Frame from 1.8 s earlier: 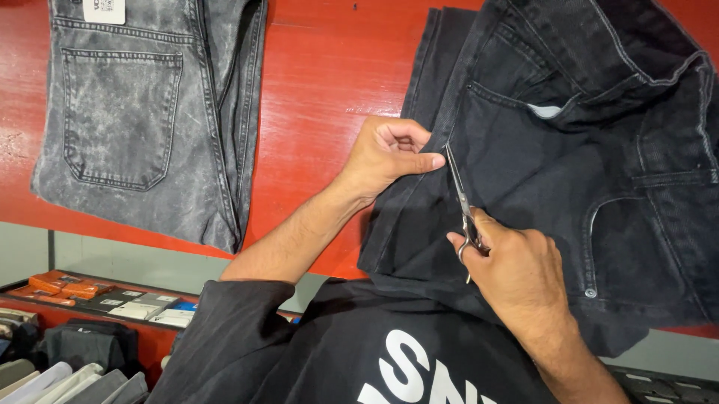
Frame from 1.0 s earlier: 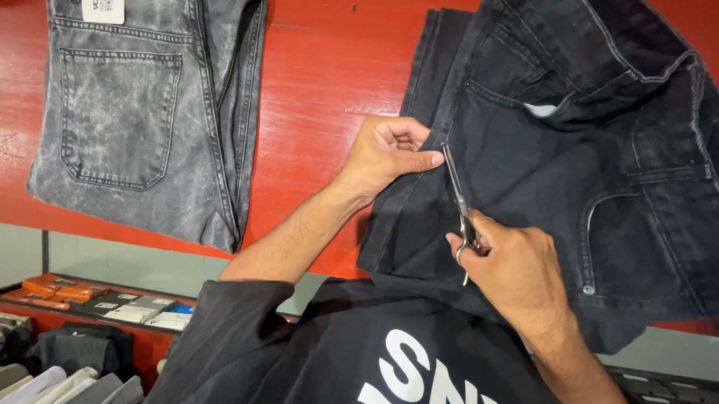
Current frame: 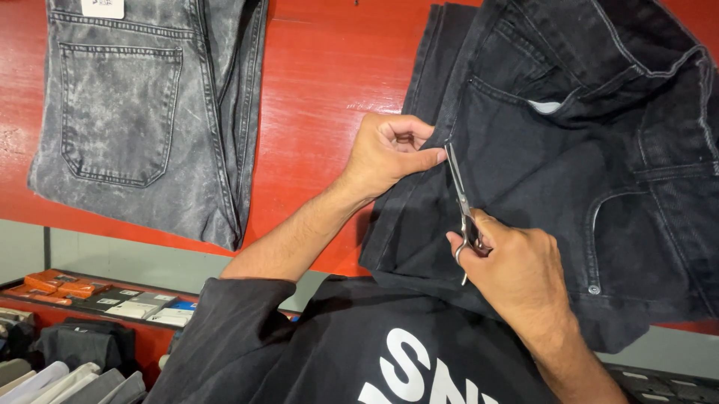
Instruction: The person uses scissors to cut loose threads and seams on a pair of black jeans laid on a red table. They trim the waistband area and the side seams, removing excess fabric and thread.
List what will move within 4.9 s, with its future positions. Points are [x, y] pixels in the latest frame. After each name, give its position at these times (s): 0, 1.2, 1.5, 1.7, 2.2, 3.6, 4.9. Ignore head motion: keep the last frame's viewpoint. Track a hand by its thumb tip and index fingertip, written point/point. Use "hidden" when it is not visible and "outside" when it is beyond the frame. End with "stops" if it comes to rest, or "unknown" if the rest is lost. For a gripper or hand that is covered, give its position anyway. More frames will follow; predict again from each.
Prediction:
left hand: [444, 156]/[439, 136] [447, 157]/[439, 145] stops
right hand: [456, 240]/[470, 212] [456, 241]/[473, 227] [456, 238]/[469, 218] [456, 237]/[471, 210] [455, 241]/[470, 214] [454, 235]/[479, 207] [454, 236]/[483, 205]

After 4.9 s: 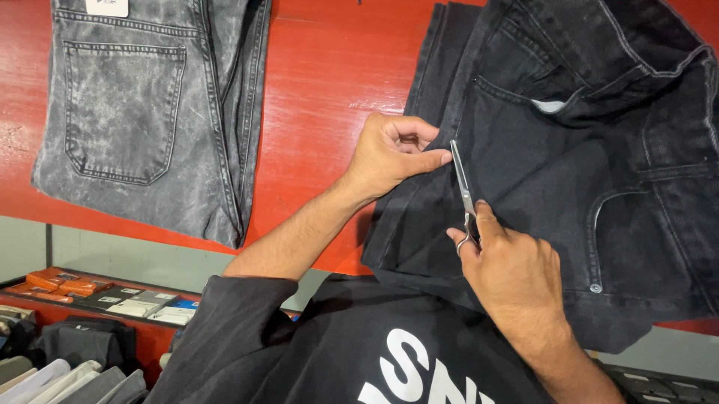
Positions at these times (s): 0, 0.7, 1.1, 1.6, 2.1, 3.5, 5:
silver scissors: [467, 202] [468, 203] [468, 201] [468, 200] [469, 199] [470, 192] [473, 188]
left hand: [450, 157]/[441, 148] [451, 157]/[444, 147] [451, 158]/[445, 146] [451, 158]/[439, 150] [451, 157]/[436, 152] [445, 142]/[447, 141] [446, 141]/[450, 137]

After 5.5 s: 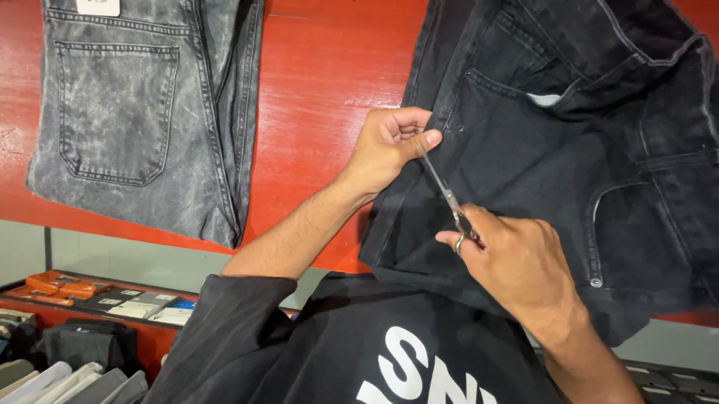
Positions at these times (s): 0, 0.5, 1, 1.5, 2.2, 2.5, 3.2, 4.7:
silver scissors: [452, 200] [468, 188] [468, 186] [481, 181] [468, 187] [468, 189] [491, 190] [515, 185]
left hand: [441, 136]/[443, 133] [443, 138]/[446, 135] [442, 138]/[446, 134] [443, 137]/[444, 136] [443, 138]/[448, 135] [442, 137]/[448, 131] [445, 130]/[440, 87] [429, 73]/[438, 77]
right hand: [445, 237]/[472, 224] [453, 227]/[486, 218] [453, 225]/[491, 225] [451, 218]/[476, 205] [450, 226]/[493, 232] [449, 228]/[483, 230] [461, 231]/[481, 211] [480, 224]/[491, 205]

